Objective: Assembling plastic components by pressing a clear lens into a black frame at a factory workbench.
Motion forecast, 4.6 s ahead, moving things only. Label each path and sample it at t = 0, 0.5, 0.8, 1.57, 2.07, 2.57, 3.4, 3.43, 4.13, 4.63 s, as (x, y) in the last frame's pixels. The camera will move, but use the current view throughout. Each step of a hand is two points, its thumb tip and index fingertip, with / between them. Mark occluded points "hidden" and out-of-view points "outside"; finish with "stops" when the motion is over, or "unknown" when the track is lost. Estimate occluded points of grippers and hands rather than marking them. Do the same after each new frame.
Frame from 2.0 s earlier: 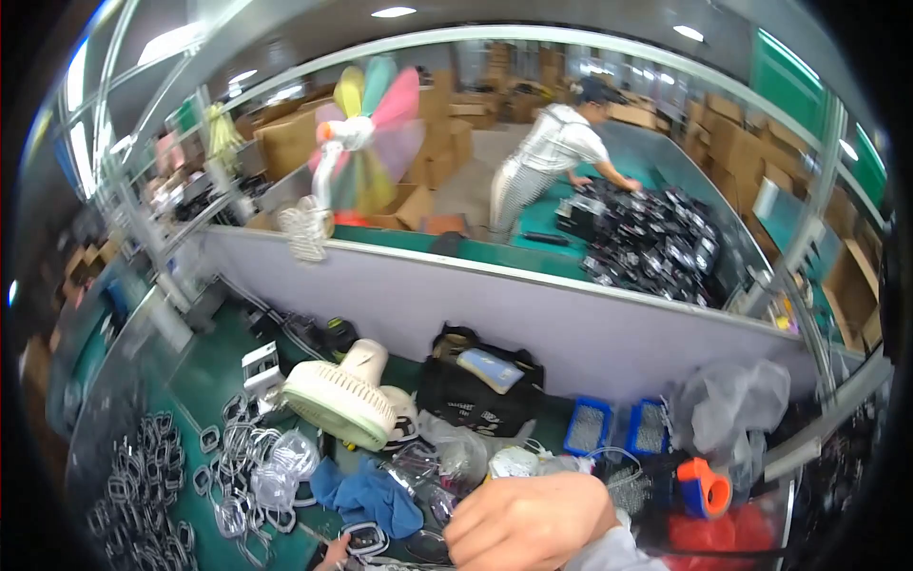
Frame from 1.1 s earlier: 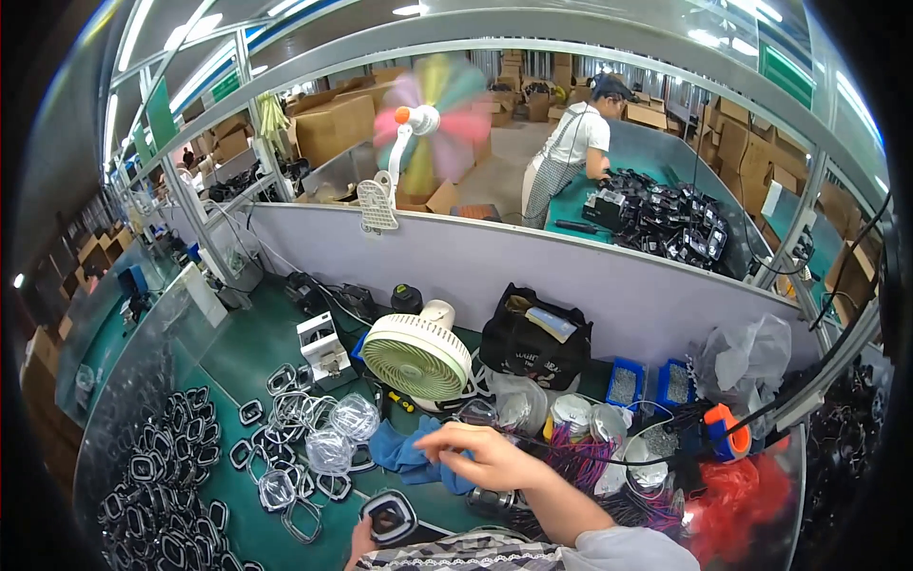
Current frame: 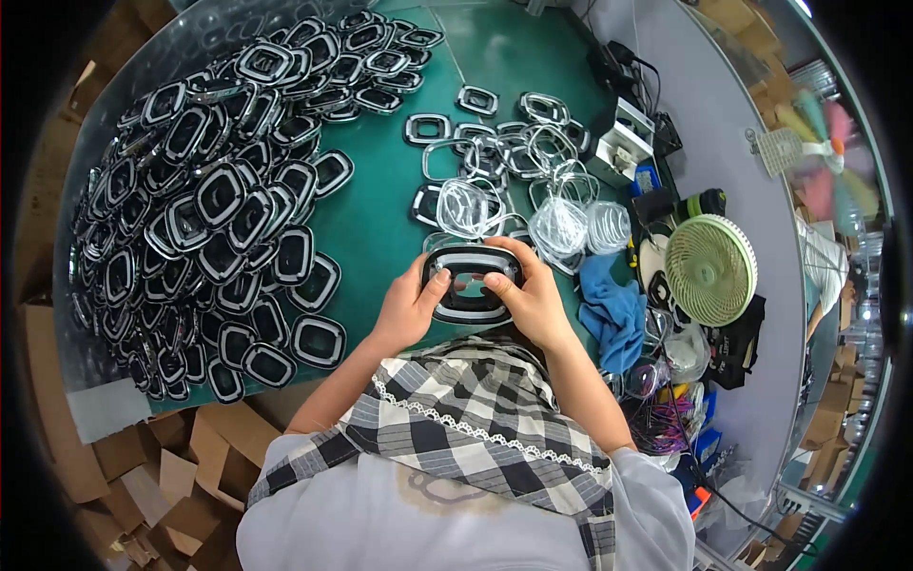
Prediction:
black frame with chrome rim and lens: (471, 283) (410, 211) (353, 138) hidden hidden hidden hidden hidden hidden hidden
clear plastic lens: hidden hidden hidden hidden hidden (573, 248) (558, 314) (561, 316) (609, 391) (588, 373)
left hand: (447, 270)/(449, 261) (387, 203)/(389, 203) (344, 137)/(331, 146) (546, 259)/(566, 224) (532, 254)/(567, 224) (558, 272)/(571, 270) (518, 280)/(535, 257) (515, 284)/(531, 262) (632, 360)/(630, 340) (778, 488)/(796, 471)
right hand: (485, 277)/(489, 246) (468, 248)/(478, 218) (503, 291)/(499, 276) (527, 309)/(527, 296) (543, 301)/(541, 290) (595, 267)/(560, 253) (575, 316)/(555, 299) (577, 320)/(556, 303) (630, 380)/(601, 372) (601, 358)/(574, 358)

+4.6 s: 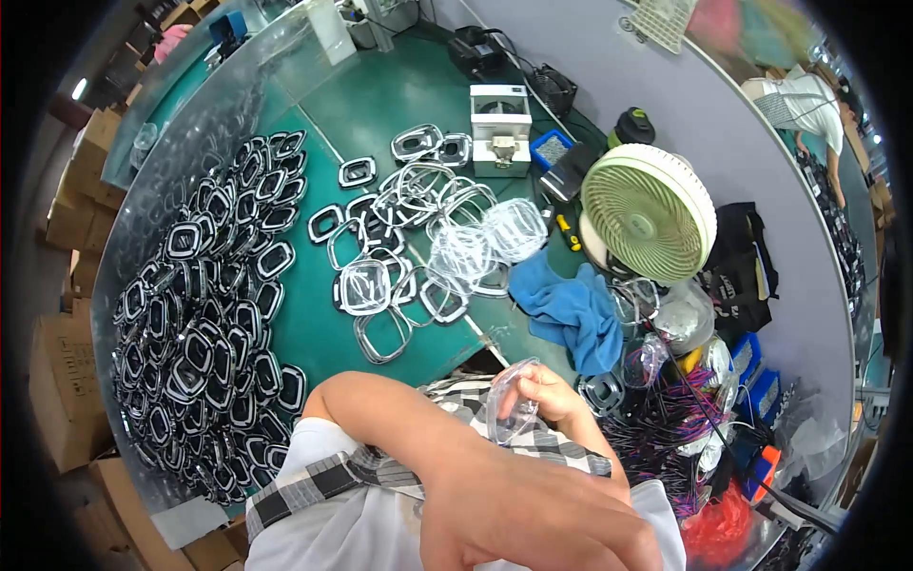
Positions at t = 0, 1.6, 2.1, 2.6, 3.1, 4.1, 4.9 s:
clear plastic lens: (512, 400) (504, 350) (515, 359) (527, 316) (502, 298) (498, 314) (476, 322)
chrome trim ring: hidden (401, 182) (398, 213) (450, 261) (501, 300) (498, 314) (476, 322)
left hand: outside (391, 191)/(389, 187) (372, 228)/(369, 222) (428, 238)/(435, 226) (459, 282)/(488, 282) (474, 303)/(483, 290) (466, 318)/(467, 302)
right hand: (520, 381)/(495, 387) (523, 339)/(502, 338) (536, 351)/(512, 351) (554, 307)/(540, 310) (523, 296)/(560, 260) (516, 311)/(527, 290) (494, 316)/(495, 290)

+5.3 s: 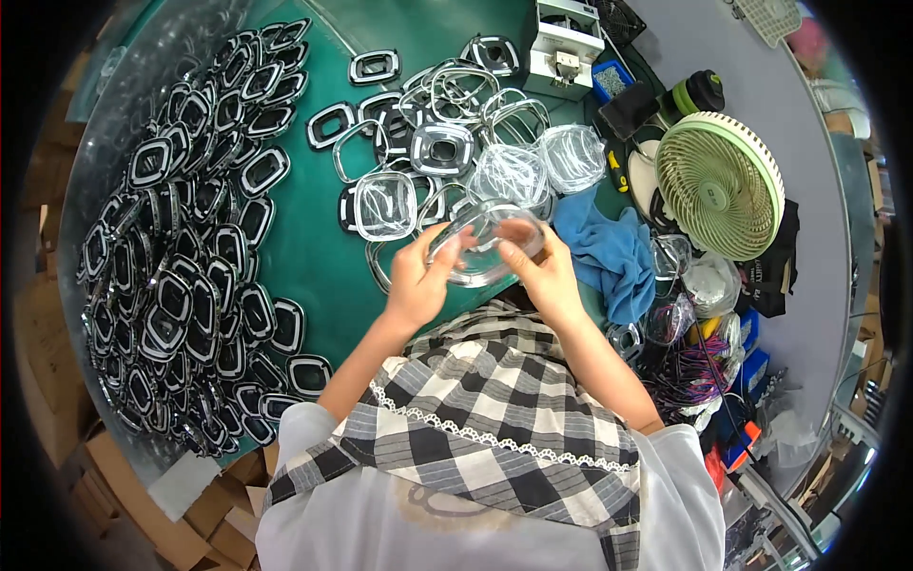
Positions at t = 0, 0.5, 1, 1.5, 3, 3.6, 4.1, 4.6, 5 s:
clear plastic lens: (488, 243) (459, 352) (381, 275) (453, 263) (504, 212) (543, 265) (537, 215) (513, 218) (516, 231)
chrome trim ring: (488, 243) (459, 352) (381, 275) (453, 263) (504, 212) (543, 265) (537, 215) (513, 218) (516, 231)
black plastic frame with white band: (441, 148) (441, 148) (451, 140) (600, 264) (665, 348) (641, 353) (638, 348) (663, 329) (671, 341)
left hand: (453, 238)/(463, 227) (428, 355)/(451, 324) (376, 272)/(389, 260) (454, 245)/(464, 244) (508, 217)/(508, 199) (550, 236)/(551, 248) (536, 214)/(550, 219) (513, 231)/(520, 213) (507, 226)/(512, 214)
right hand: (502, 243)/(504, 222) (453, 187)/(452, 146) (435, 136)/(434, 130) (547, 250)/(561, 208) (618, 310)/(646, 277) (614, 290)/(604, 274) (596, 310)/(598, 271) (637, 299)/(641, 289) (649, 313)/(650, 300)

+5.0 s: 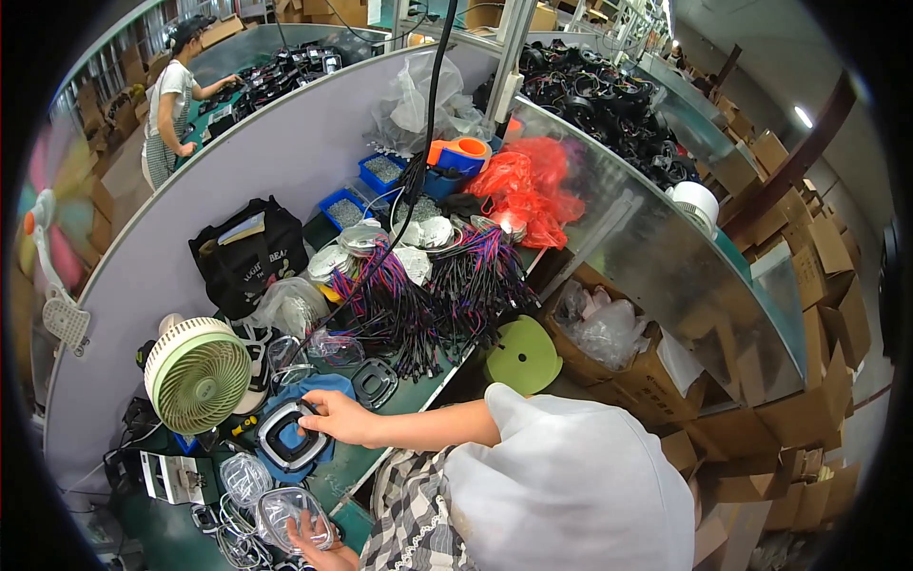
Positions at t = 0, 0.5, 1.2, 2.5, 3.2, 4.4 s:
clear plastic lens: (294, 520) (314, 512) (315, 507) (315, 545) outside hidden
chrome trim ring: (294, 520) (314, 512) (315, 507) (314, 545) outside hidden
black plastic frame with white band: (292, 435) (299, 475) (310, 499) (317, 545) outside hidden
left hand: (288, 535)/(287, 519) (293, 531)/(292, 512) (294, 533)/(299, 513) (315, 563)/(307, 545) outside outside
right hand: (302, 421)/(297, 414) (303, 459)/(296, 449) (312, 485)/(301, 473) (315, 529)/(297, 512) outside outside

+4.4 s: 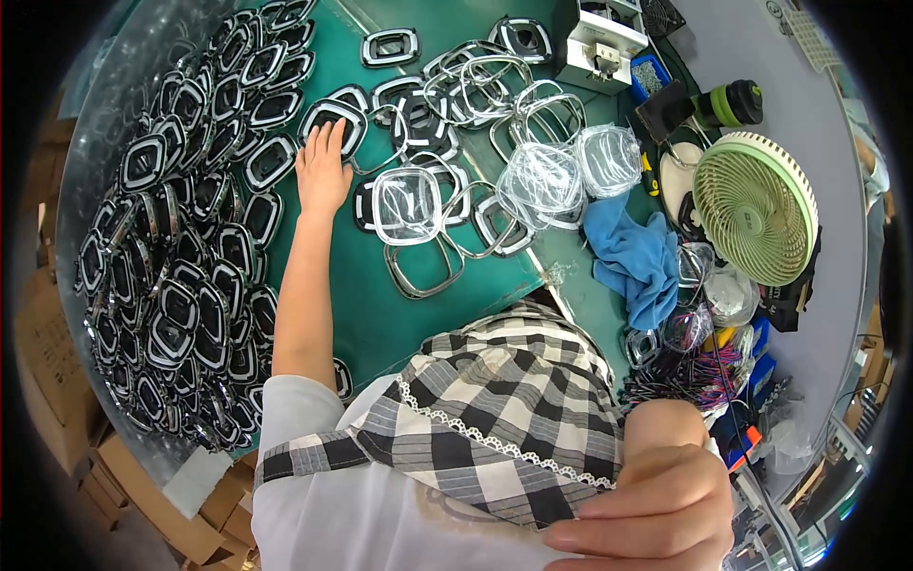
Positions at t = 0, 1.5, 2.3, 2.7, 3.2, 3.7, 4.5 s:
chrome trim ring: (377, 140) (438, 161) (509, 150) (544, 217) (552, 185) (594, 219) (632, 255)
clear plastic lens: hidden (531, 179) (607, 225) (600, 229) (622, 257) (626, 239) (638, 251)
left hand: (343, 164)/(340, 122) (449, 196)/(440, 187) (512, 192)/(501, 182) (568, 240)/(559, 207) (571, 201)/(559, 171) (586, 260)/(591, 238) (600, 214)/(608, 236)
right hand: outside (541, 198)/(544, 152) (643, 213)/(637, 198) (608, 258)/(614, 233) (623, 269)/(632, 261) (657, 246)/(640, 236) (683, 295)/(684, 263)

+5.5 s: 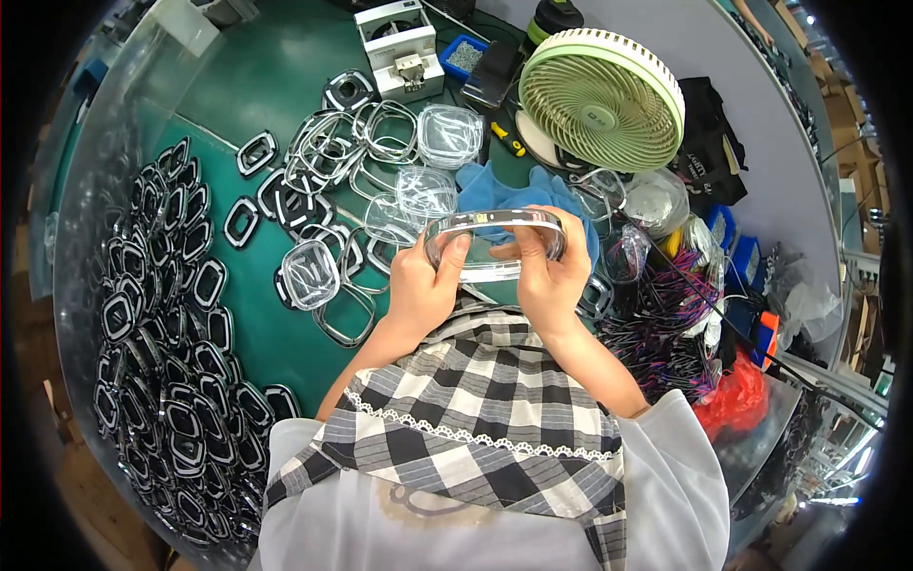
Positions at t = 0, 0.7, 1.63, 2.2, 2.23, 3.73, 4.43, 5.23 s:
chrome trim ring: (494, 246) (382, 291) (432, 311) (482, 291) (486, 290) (524, 283) (515, 287) (449, 314)
clear plastic lens: (494, 247) (382, 291) (432, 311) (482, 291) (486, 290) (524, 283) (515, 287) (449, 314)
left hand: (464, 242)/(463, 228) (358, 289)/(366, 279) (422, 330)/(425, 298) (471, 309)/(474, 281) (475, 308)/(477, 280) (540, 282)/(534, 274) (516, 290)/(514, 272) (440, 325)/(439, 307)
right hand: (523, 227)/(528, 212) (404, 277)/(393, 268) (449, 255)/(451, 229) (495, 296)/(493, 283) (498, 296)/(495, 283) (507, 294)/(499, 284) (501, 296)/(493, 285) (449, 321)/(442, 315)

